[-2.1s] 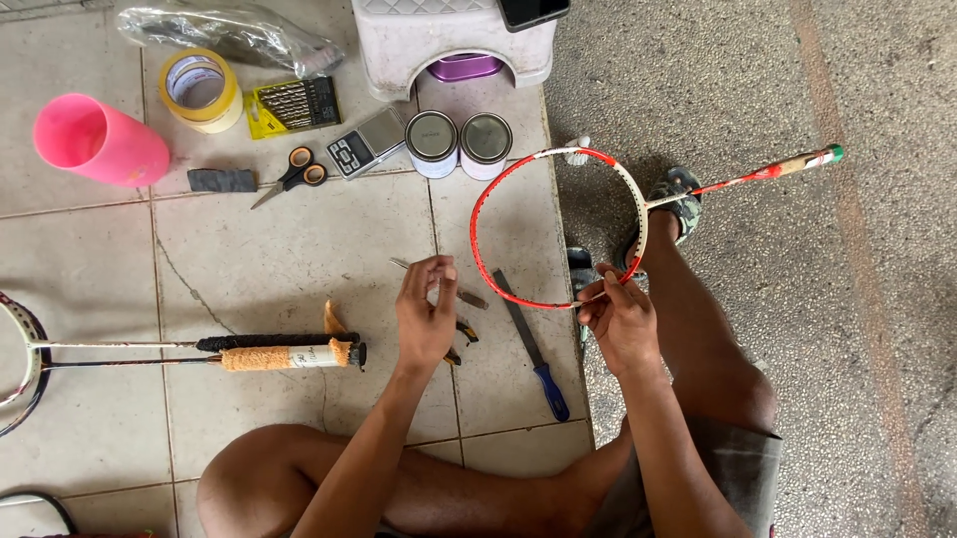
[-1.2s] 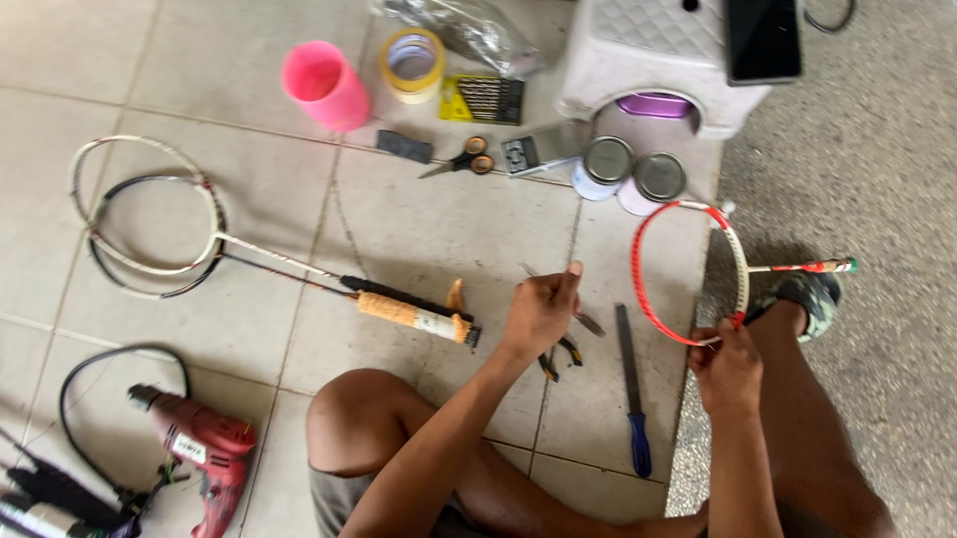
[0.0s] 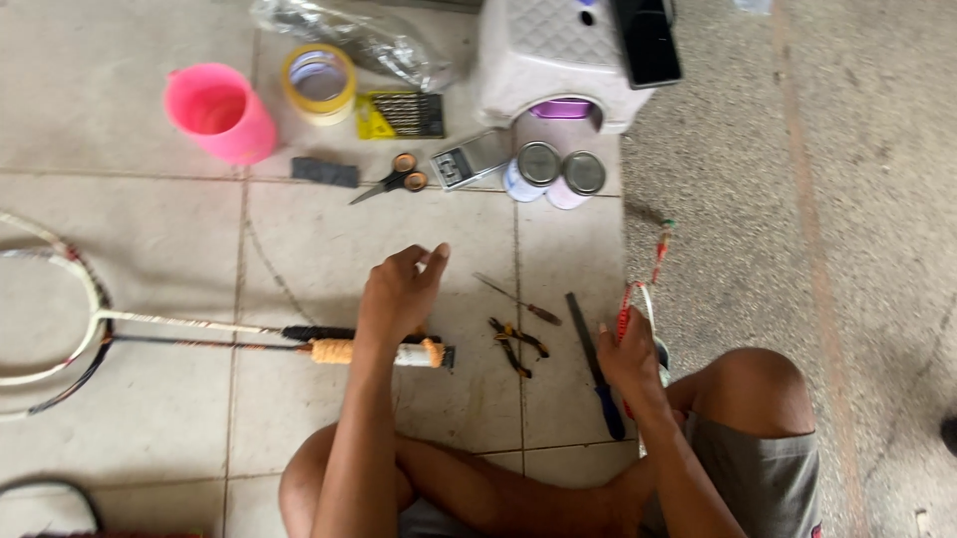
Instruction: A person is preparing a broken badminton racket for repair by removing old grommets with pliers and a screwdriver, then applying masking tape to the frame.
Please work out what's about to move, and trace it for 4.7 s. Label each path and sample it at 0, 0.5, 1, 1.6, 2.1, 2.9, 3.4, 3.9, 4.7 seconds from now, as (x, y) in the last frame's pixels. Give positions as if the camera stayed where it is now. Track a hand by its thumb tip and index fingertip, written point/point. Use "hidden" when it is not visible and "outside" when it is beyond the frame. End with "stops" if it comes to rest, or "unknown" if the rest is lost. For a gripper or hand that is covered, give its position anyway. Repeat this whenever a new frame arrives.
red and white badminton racket: (643, 306) (644, 288) (626, 277) (626, 267) stops
yellow tape roll: (317, 78) (317, 78) (317, 78) (317, 78) (309, 85) (447, 224) (432, 220) stops
cream masking tape roll: (325, 112) (325, 112) (325, 112) (325, 112) (349, 148) (387, 204) (536, 261) (511, 272) (519, 314)
left hand: (448, 250)/(436, 268) (646, 355)/(634, 317) (600, 272)/(587, 253) (308, 209)/(313, 197) (257, 239)/(262, 233) (397, 217)/(389, 200) (523, 282)/(524, 289) (539, 300)/(545, 292) (567, 352)/(549, 268)
right hand: (603, 326)/(627, 309) (617, 262)/(646, 256) (619, 256)/(617, 243) (440, 202)/(434, 173) (322, 117)/(315, 104) (471, 249)/(462, 211) (576, 284)/(575, 256) (574, 273)/(563, 240) (553, 270)/(549, 271)

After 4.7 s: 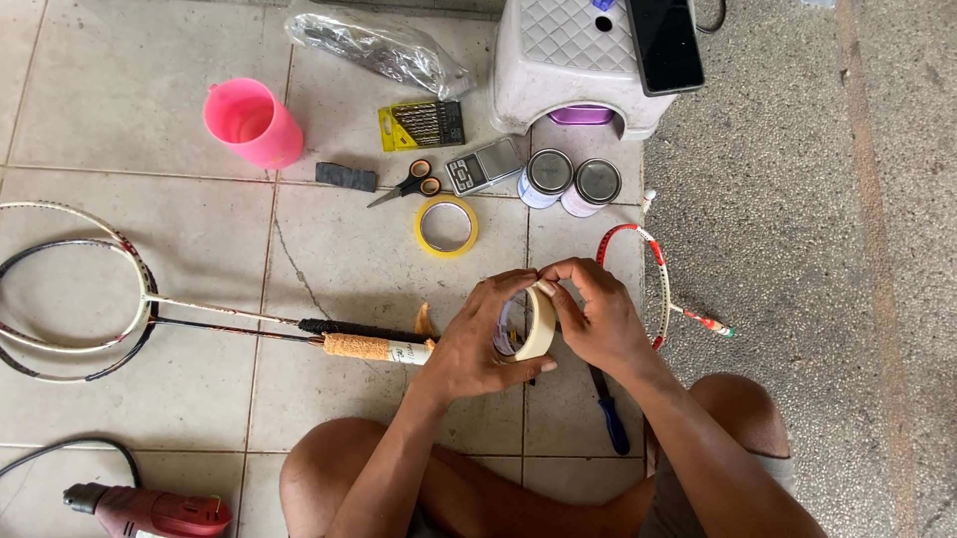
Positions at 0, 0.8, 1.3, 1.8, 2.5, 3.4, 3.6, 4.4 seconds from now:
cream masking tape roll: (523, 323) (538, 362) (539, 367) (478, 342) (388, 309) (488, 356) stops
black and orange scissors: (408, 184) (408, 184) (408, 184) (408, 184) (412, 178) (566, 327) (564, 329) (555, 331)
cut strip of masking tape: hidden (562, 301) (562, 305) (489, 278) (353, 235) (502, 289) (500, 289) (494, 289)
left hand: (552, 367)/(536, 282) (568, 384)/(533, 309) (578, 386)/(552, 297) (511, 349)/(498, 259) (400, 299)/(349, 210) (521, 386)/(510, 260) (517, 387)/(509, 260) (513, 389)/(505, 262)
right hand: (548, 283)/(544, 284) (572, 273)/(566, 272) (562, 274)/(560, 273) (509, 236)/(505, 238) (427, 183)/(430, 178) (575, 349)/(589, 336) (571, 352)/(583, 337) (569, 354)/(582, 341)

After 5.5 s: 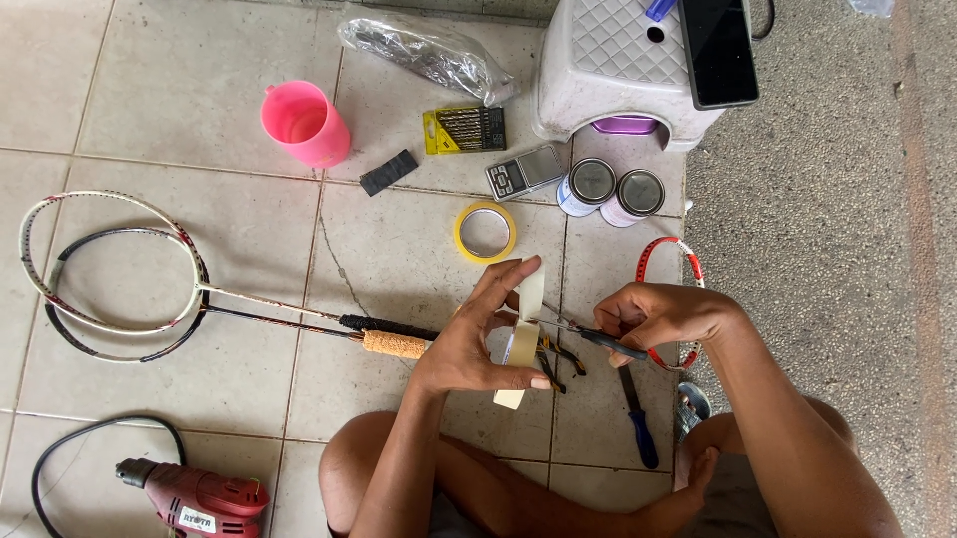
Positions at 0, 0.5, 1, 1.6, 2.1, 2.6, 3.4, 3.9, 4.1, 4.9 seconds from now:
red and white badminton racket: (676, 299) (676, 299) (676, 299) (676, 299) (676, 299) (676, 299) (704, 291) (797, 325) (822, 403) outside
cream masking tape roll: (514, 365) (518, 370) (519, 369) (469, 301) stops
black and orange scissors: (595, 335) (589, 340) (587, 340) (552, 273) (540, 287) (535, 276) stops
cut strip of masking tape: (531, 291) (537, 297) (538, 296) (522, 258) (511, 233) (622, 302) (776, 314) (782, 382) (862, 481) outside
left hand: (545, 390)/(535, 263) (553, 398)/(545, 267) (552, 395)/(546, 268) (499, 294)/(468, 219) (525, 271)/(529, 264) (624, 334)/(639, 335) (655, 275)/(635, 254) (626, 274)/(645, 250) (637, 288)/(663, 296) (698, 487)/(742, 500)
right hand: (612, 358)/(625, 348) (597, 361)/(612, 351) (597, 365)/(609, 355) (550, 293)/(575, 292) (549, 292)/(549, 284) (622, 284)/(620, 279) (790, 308)/(784, 301) (792, 365)/(786, 362) (881, 462)/(872, 463) outside

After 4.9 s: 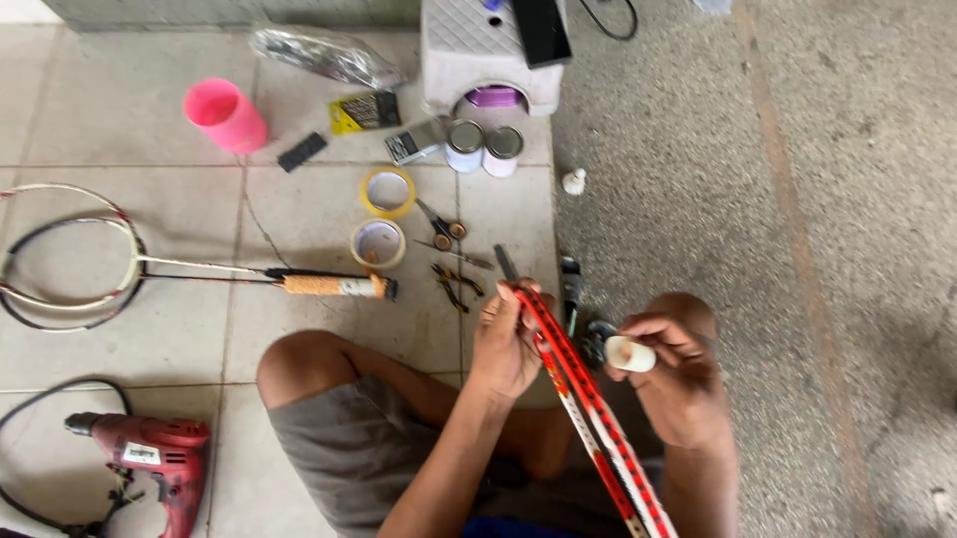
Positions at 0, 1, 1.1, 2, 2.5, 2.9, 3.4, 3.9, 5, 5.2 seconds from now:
red and white badminton racket: (591, 411) (596, 425) (599, 424) (606, 426) (599, 427) (601, 428) (600, 426) (603, 426) (592, 425) (592, 425)
cut strip of masking tape: (630, 354) (618, 394) (615, 392) (593, 378) (594, 378) hidden hidden hidden (603, 378) (599, 379)
left hand: (507, 288)/(539, 293) (582, 367)/(589, 320) (585, 364)/(588, 314) (594, 369)/(576, 308) (586, 367)/(569, 309) (582, 363)/(570, 310) (579, 363)/(567, 310) (576, 367)/(561, 311) (602, 393)/(565, 306) (602, 393)/(565, 305)
right hand: (626, 355)/(627, 337) (617, 389)/(614, 369) (616, 377)/(608, 366) (601, 361)/(594, 370) (599, 360)/(591, 365) (598, 355)/(592, 368) (594, 354)/(590, 369) (593, 353)/(585, 364) (609, 342)/(607, 384) (597, 354)/(582, 363)

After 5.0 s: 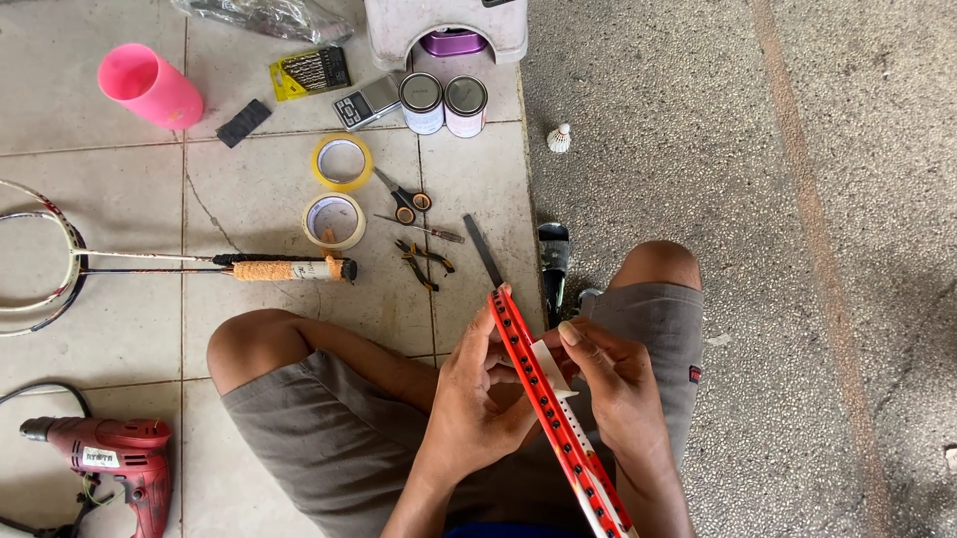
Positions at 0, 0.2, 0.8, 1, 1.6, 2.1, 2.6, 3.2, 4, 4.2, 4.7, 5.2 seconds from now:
red and white badminton racket: (556, 414) (556, 414) (555, 417) (555, 419) (557, 421) (513, 390) (445, 373) (525, 395) (555, 396) stops
thin brown-handled screwdriver: (423, 229) (423, 229) (423, 229) (423, 229) (423, 229) (423, 229) (430, 233) (607, 389) (562, 425) (563, 424) (569, 420) (571, 426)
cut strip of masking tape: (553, 371) (553, 369) (544, 367) (545, 364) (545, 367) (484, 348) (421, 327) (480, 367) (493, 369) stops
left hand: (554, 387)/(505, 289) (555, 387)/(505, 287) (543, 388)/(505, 291) (534, 379)/(505, 292) (529, 359)/(505, 297) (459, 328)/(427, 279) (400, 311)/(375, 264) (464, 338)/(444, 288) (494, 350)/(473, 300) stops
right hand: (561, 328)/(560, 376) (551, 340)/(536, 350) (531, 365)/(529, 348) (532, 370)/(531, 346) (538, 394)/(532, 363) (523, 295)/(517, 275) (447, 247)/(455, 231) (630, 401)/(662, 383) (600, 453)/(626, 444) (600, 455)/(620, 445) (591, 432)/(607, 427) (594, 445)/(616, 429)

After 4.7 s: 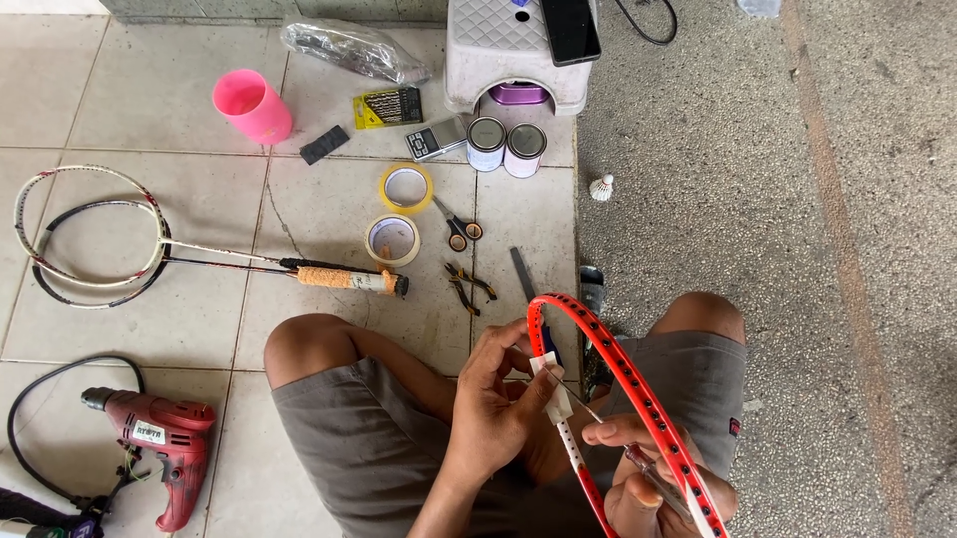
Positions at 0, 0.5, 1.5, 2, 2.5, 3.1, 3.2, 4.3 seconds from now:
red and white badminton racket: (613, 418) (615, 419) (627, 418) (628, 419) (632, 416) (653, 415) (652, 415) (642, 417)
left hand: (554, 368)/(541, 326) (554, 369)/(540, 325) (559, 382)/(543, 322) (561, 379)/(544, 319) (561, 381)/(543, 320) (569, 381)/(550, 321) (568, 380)/(549, 323) (560, 376)/(541, 325)
right hand: (640, 461)/(658, 456) (643, 473)/(668, 457) (585, 439)/(584, 404) (595, 428)/(578, 393) (624, 430)/(590, 397) (594, 407)/(609, 400) (596, 406)/(609, 402) (589, 427)/(596, 408)

